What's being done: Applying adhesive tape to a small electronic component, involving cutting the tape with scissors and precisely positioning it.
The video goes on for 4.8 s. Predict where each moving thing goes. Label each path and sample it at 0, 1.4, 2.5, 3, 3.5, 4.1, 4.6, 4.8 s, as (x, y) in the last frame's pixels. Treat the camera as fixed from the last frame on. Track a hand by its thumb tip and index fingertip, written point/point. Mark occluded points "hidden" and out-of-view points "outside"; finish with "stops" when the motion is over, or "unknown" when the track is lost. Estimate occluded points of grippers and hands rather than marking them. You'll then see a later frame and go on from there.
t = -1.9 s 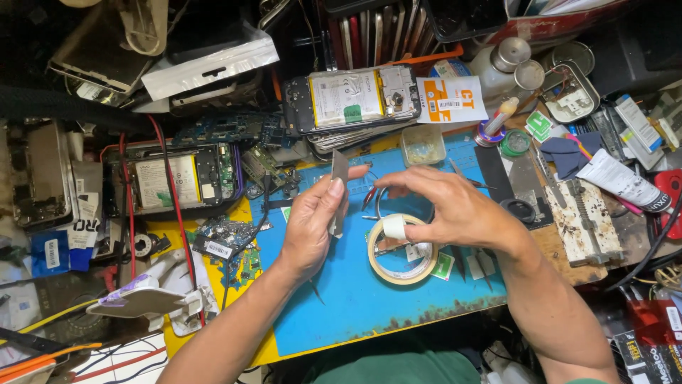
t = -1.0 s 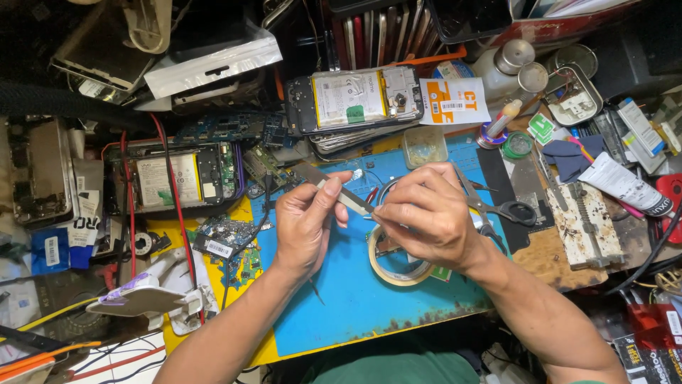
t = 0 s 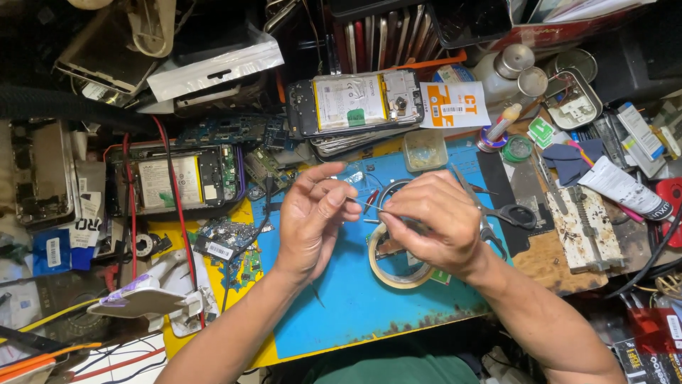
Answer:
flat metal cutter blade: (352, 199) (340, 185) (345, 189) (340, 185) (340, 187) (373, 200) (358, 203) (359, 201)
strip of masking tape: (365, 206) (352, 191) (356, 193) (352, 190) (352, 191) (382, 196) (361, 187) (359, 186)
left hand: (339, 189)/(342, 168) (344, 194)/(350, 188) (339, 193)/(354, 181) (330, 190)/(348, 177) (334, 188)/(349, 182) (356, 203)/(362, 199) (360, 204)/(365, 198) (358, 197)/(368, 197)
right hand: (384, 213)/(383, 212) (375, 208)/(372, 206) (374, 209)/(372, 204) (376, 210)/(369, 206) (369, 222)/(358, 207) (412, 188)/(412, 174) (411, 219)/(385, 211) (401, 223)/(387, 224)

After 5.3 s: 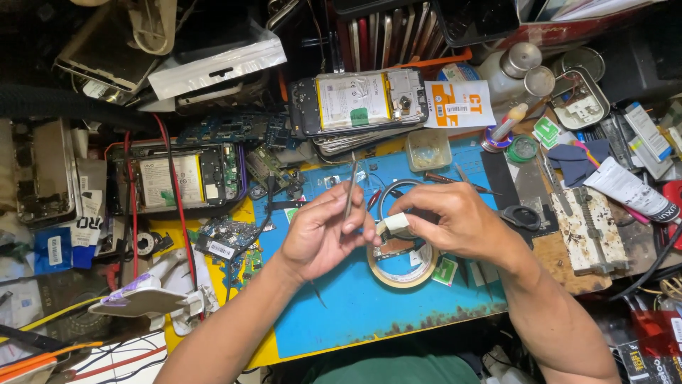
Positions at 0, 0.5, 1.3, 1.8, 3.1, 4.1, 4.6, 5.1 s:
flat metal cutter blade: (351, 194) (370, 209) (378, 216) (381, 219) (369, 204) (382, 210) (385, 206) (381, 204)
strip of masking tape: (352, 181) (370, 193) (379, 201) (381, 205) (361, 188) hidden hidden hidden
short piece of masking tape: (396, 223) (405, 215) (399, 211) (400, 212) (376, 192) (395, 203) (395, 199) (388, 195)
left hand: (348, 197)/(362, 198) (367, 208)/(366, 202) (377, 220)/(374, 214) (381, 222)/(381, 216) (362, 204)/(366, 195) (380, 221)/(385, 215) (382, 222)/(383, 199) (374, 209)/(384, 205)
right hand: (402, 216)/(390, 214) (401, 211)/(397, 206) (398, 191)/(395, 207) (397, 191)/(397, 210) (382, 224)/(380, 199) (402, 196)/(401, 195) (399, 204)/(411, 184) (400, 186)/(401, 180)

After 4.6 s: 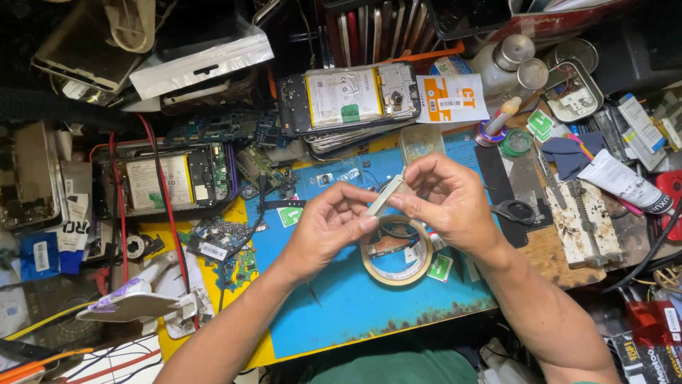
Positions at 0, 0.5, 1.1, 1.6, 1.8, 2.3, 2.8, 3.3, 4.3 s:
flat metal cutter blade: (378, 204) (374, 202) (372, 203) (356, 192) (352, 187) (352, 189) (364, 195) (360, 197) (342, 183)
strip of masking tape: hidden hidden hidden hidden hidden (369, 196) hidden hidden (355, 185)
short piece of masking tape: (388, 196) (381, 192) (387, 200) (365, 194) (361, 189) (374, 185) (373, 197) (371, 195) (385, 231)
left hand: (375, 220)/(376, 196) (367, 207)/(378, 202) (362, 209)/(377, 190) (352, 195)/(360, 189) (348, 190)/(355, 187) (349, 192)/(355, 188) (360, 197)/(366, 188) (342, 189)/(355, 172) (322, 177)/(336, 158)
right hand: (391, 202)/(403, 180) (392, 183)/(394, 177) (400, 199)/(390, 191) (388, 198)/(378, 199) (386, 201)/(378, 199) (399, 193)/(397, 189) (383, 202)/(381, 199) (387, 196)/(380, 196) (395, 207)/(392, 200)

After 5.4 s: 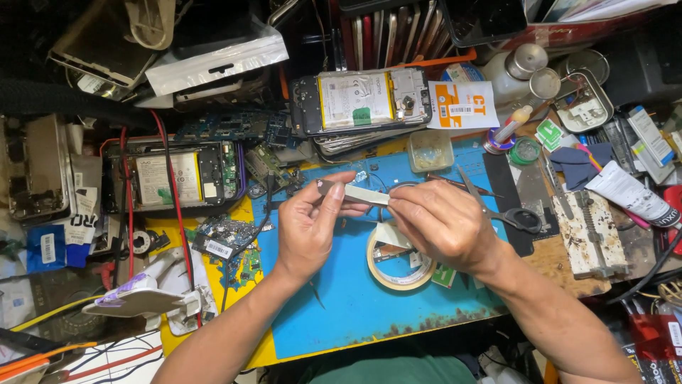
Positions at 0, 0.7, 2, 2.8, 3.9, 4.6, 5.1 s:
flat metal cutter blade: (359, 194) (364, 200) (358, 196) (367, 211) (364, 204) (375, 220) (376, 223)
strip of masking tape: (368, 195) (366, 200) (370, 193) (379, 208) (375, 199) (383, 213) (388, 215)
left hand: (341, 189)/(354, 175) (352, 196)/(365, 185) (340, 190)/(356, 176) (369, 208)/(381, 200) (365, 201)/(376, 196) (379, 221)/(383, 215) (379, 223)/(379, 221)
right hand: (393, 205)/(391, 206) (382, 204)/(380, 203) (393, 201)/(393, 200) (407, 214)/(411, 213) (400, 205)/(401, 207) (395, 214)/(393, 212) (399, 223)/(387, 213)

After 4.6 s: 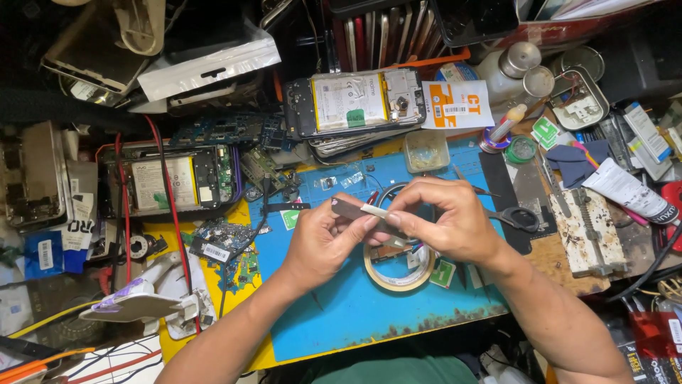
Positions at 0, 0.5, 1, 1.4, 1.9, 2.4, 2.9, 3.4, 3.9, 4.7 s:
flat metal cutter blade: (371, 221) (372, 223) (366, 215) (376, 189) (374, 204) (385, 197) (375, 188) (377, 198) stops
strip of masking tape: (378, 213) (383, 216) (372, 213) (386, 190) (386, 204) (418, 184) (471, 154) (395, 198) stops
left hand: (375, 222)/(379, 216) (375, 224)/(375, 222) (356, 210)/(360, 204) (364, 210)/(369, 192) (366, 212)/(378, 195) (364, 213)/(376, 204) (362, 208)/(365, 200) (368, 217)/(373, 208) (367, 216)/(371, 207) (373, 221)/(370, 212)
right hand: (390, 215)/(388, 213) (395, 224)/(382, 214) (382, 218)/(380, 216) (387, 205)/(382, 204) (389, 208)/(388, 209) (435, 182)/(437, 174) (481, 179)/(486, 175) (399, 216)/(385, 220) (397, 215)/(384, 220) (391, 219)/(380, 223)

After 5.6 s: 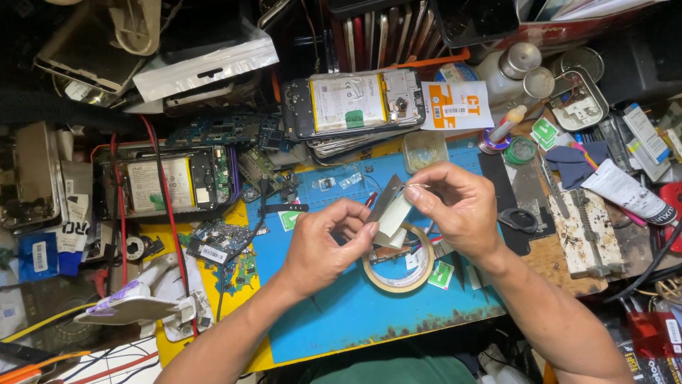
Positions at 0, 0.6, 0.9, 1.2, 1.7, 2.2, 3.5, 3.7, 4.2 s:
strip of masking tape: (394, 214) (394, 215) (398, 215) (399, 223) (390, 218) (383, 221) (400, 201) (401, 195) (395, 203)
left hand: (374, 229)/(373, 225) (374, 231)/(374, 227) (375, 231)/(377, 228) (376, 233)/(380, 230) (367, 214)/(372, 225) (362, 209)/(367, 226) (378, 221)/(381, 205) (370, 215)/(380, 202) (373, 221)/(379, 221)
right hand: (409, 189)/(411, 182) (403, 201)/(406, 175) (391, 217)/(391, 200) (408, 198)/(409, 190) (408, 195)/(406, 183) (409, 201)/(410, 189) (382, 218)/(391, 213) (396, 199)/(402, 195) (384, 231)/(392, 182)

